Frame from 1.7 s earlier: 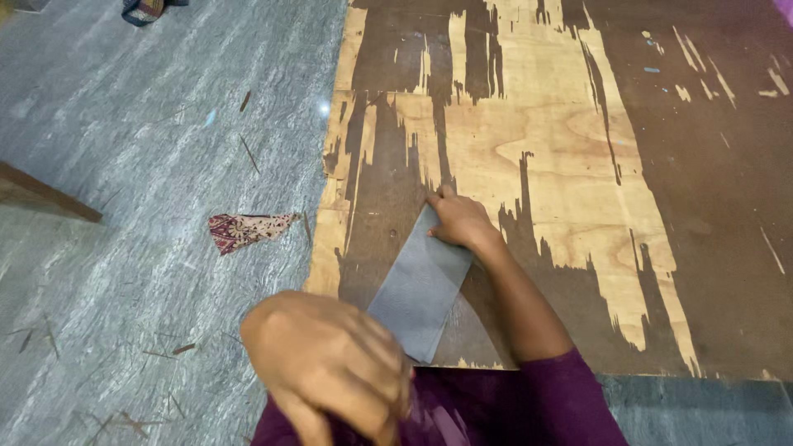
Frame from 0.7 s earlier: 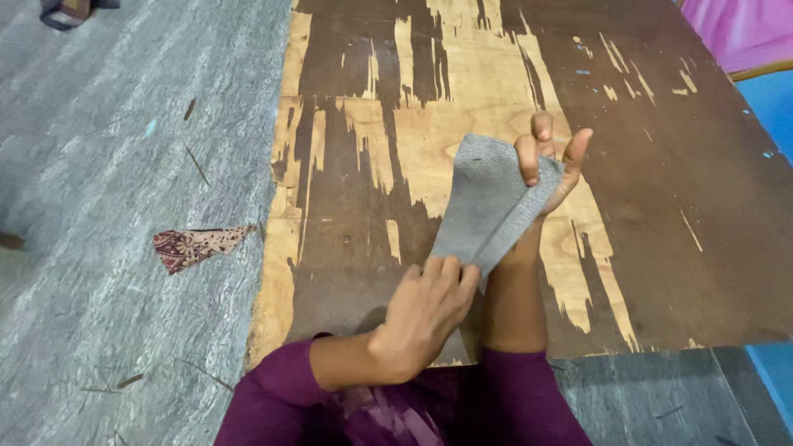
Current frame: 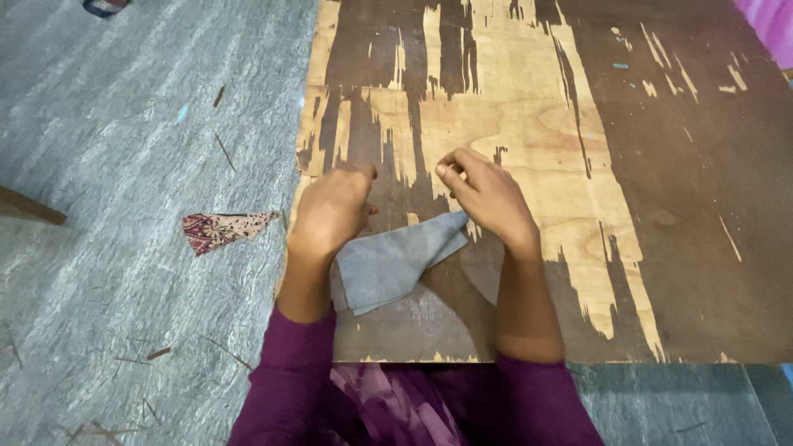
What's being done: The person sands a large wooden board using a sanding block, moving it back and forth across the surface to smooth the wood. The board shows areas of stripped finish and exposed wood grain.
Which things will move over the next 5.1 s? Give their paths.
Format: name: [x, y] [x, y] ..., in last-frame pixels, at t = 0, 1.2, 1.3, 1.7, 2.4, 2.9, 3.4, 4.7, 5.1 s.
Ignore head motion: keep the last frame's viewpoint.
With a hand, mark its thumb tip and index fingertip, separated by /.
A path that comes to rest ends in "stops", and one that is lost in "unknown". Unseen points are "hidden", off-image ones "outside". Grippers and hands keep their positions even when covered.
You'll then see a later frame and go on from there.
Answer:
folded grey cloth: [394, 260] [393, 241] [385, 237] [396, 216] [353, 206] [361, 285] [354, 254] [367, 218] [408, 290]
left hand: [370, 206]/[363, 181] [359, 189]/[357, 182] [350, 181]/[349, 177] [300, 159]/[313, 157] [290, 155]/[310, 158] [277, 155]/[309, 158] [269, 155]/[306, 155] [305, 172]/[304, 165] [323, 167]/[318, 163]
right hand: [442, 169]/[446, 166] [369, 267]/[358, 232] [360, 273]/[347, 238] [356, 240]/[367, 200] [335, 198]/[338, 166] [344, 292]/[333, 253] [329, 253]/[324, 215] [348, 213]/[355, 177] [389, 278]/[403, 240]

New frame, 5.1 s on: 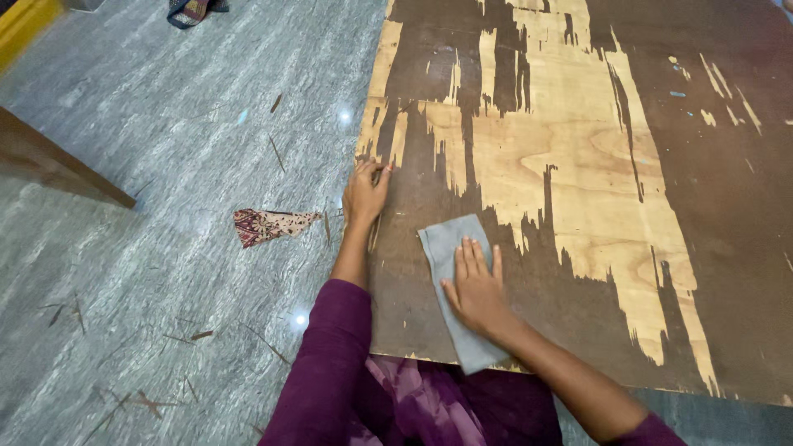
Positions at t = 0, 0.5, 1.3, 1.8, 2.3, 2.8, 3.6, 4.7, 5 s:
folded grey cloth: [467, 294] [428, 238] [434, 287] [451, 199] [450, 270] [443, 202] [440, 281] [431, 289] [433, 220]
left hand: [388, 169]/[382, 165] [380, 160]/[383, 162] [517, 388]/[541, 375] [502, 364]/[502, 389] [474, 255]/[463, 236] [477, 201]/[460, 172] [474, 289]/[463, 249] [468, 294]/[440, 248] [467, 218]/[440, 185]
right hand: [445, 282]/[461, 246] [392, 239]/[390, 204] [409, 312]/[393, 269] [416, 207]/[415, 170] [461, 217]/[436, 216] [539, 173]/[514, 180] [552, 172]/[522, 178] [541, 171]/[516, 178] [538, 173]/[515, 182]

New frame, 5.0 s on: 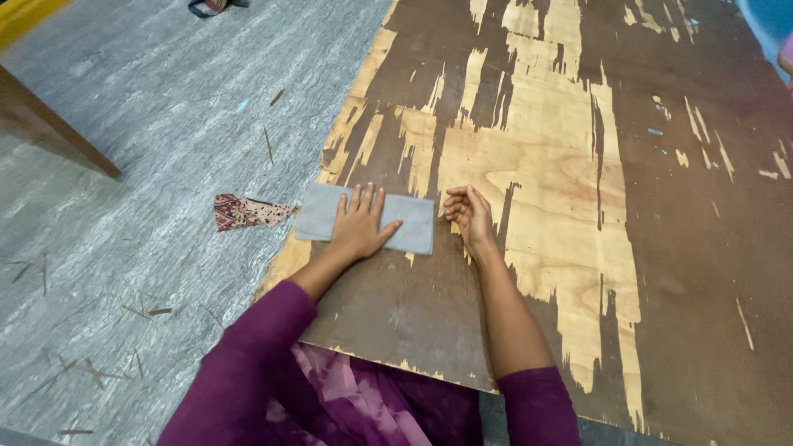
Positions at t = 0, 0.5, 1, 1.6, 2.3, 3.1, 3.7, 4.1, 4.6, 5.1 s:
folded grey cloth: [365, 219] [370, 217] [348, 262] [374, 180] [346, 242] [361, 250] [409, 206] [350, 230] [389, 238] [348, 203]
left hand: [398, 222]/[379, 187] [402, 223]/[384, 188] [309, 194]/[305, 179] [304, 170]/[305, 165] [302, 164]/[300, 158] [303, 162]/[297, 160] [304, 161]/[297, 161] [305, 161]/[298, 162] [302, 154]/[298, 163] [260, 147]/[306, 159]
right hand: [472, 186]/[451, 193] [457, 188]/[443, 197] [327, 288]/[311, 252] [344, 185]/[347, 160] [317, 259]/[313, 231] [334, 267]/[333, 234] [377, 202]/[389, 176] [318, 242]/[317, 212] [358, 249]/[366, 219] [311, 206]/[322, 174]

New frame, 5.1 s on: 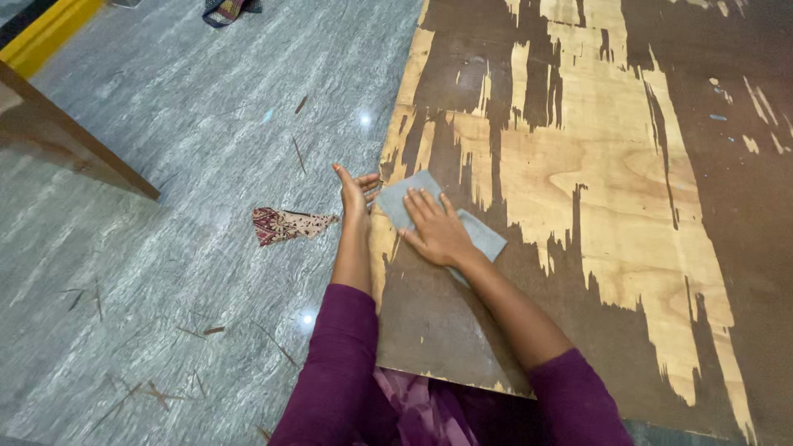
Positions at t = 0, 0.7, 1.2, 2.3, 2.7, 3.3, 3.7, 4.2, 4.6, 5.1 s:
folded grey cloth: [439, 224] [448, 292] [487, 235] [499, 239] [518, 315] [451, 254] [502, 276] [456, 302] [474, 242] [482, 319]
left hand: [336, 169]/[376, 177] [353, 162]/[377, 175] [356, 160]/[378, 174] [383, 175]/[382, 176] [385, 173]/[382, 174] [383, 170]/[383, 172] [383, 171]/[382, 173] [384, 177]/[377, 171] stops
right hand: [403, 230]/[408, 196] [410, 310]/[399, 271] [453, 228]/[458, 196] [465, 233]/[469, 201] [476, 314]/[484, 272] [417, 257]/[416, 222] [464, 272]/[470, 235] [419, 310]/[415, 270] [438, 238]/[443, 204] [441, 324]/[444, 280]

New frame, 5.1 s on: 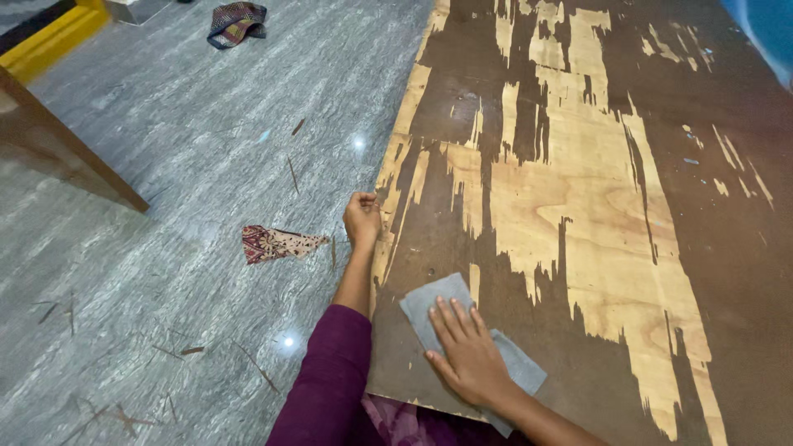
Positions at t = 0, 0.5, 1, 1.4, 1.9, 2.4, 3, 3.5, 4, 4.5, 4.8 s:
folded grey cloth: [471, 349] [448, 286] [478, 314] [443, 338] [455, 291] [454, 292] [456, 293] [457, 292] [457, 291] [458, 292] [456, 299]
right hand: [430, 353]/[434, 308] [412, 283]/[415, 248] [438, 309]/[446, 270] [407, 347]/[404, 305] [417, 286]/[424, 252] [417, 287]/[424, 251] [417, 287]/[425, 252] [419, 287]/[426, 252] [419, 287]/[426, 252] [419, 287]/[426, 252] [416, 296]/[423, 259]

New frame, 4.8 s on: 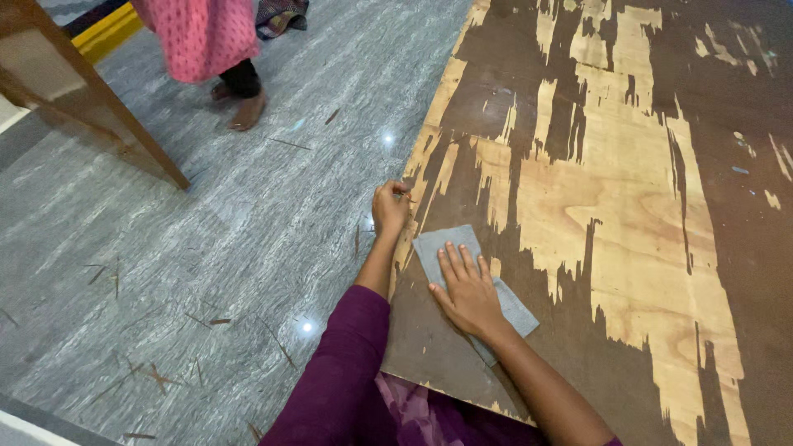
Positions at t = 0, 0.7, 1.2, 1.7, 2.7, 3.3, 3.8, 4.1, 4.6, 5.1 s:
folded grey cloth: [473, 292] [498, 251] [464, 330] [484, 254] [471, 269] [509, 362] [468, 257] [464, 282] [464, 295] [470, 261]
left hand: [408, 195]/[403, 189] [435, 200]/[435, 195] [440, 200]/[434, 192] [439, 201]/[433, 194] [440, 203]/[434, 197] [442, 200]/[436, 197] [433, 195]/[437, 193] [450, 207]/[450, 200] [439, 196]/[447, 202] [437, 194]/[445, 199]
right hand: [433, 286]/[443, 250] [465, 239]/[475, 211] [428, 336]/[431, 295] [448, 244]/[457, 214] [433, 261]/[439, 231] [469, 362]/[477, 321] [428, 251]/[432, 220] [422, 282]/[426, 248] [431, 296]/[427, 263] [430, 255]/[434, 224]

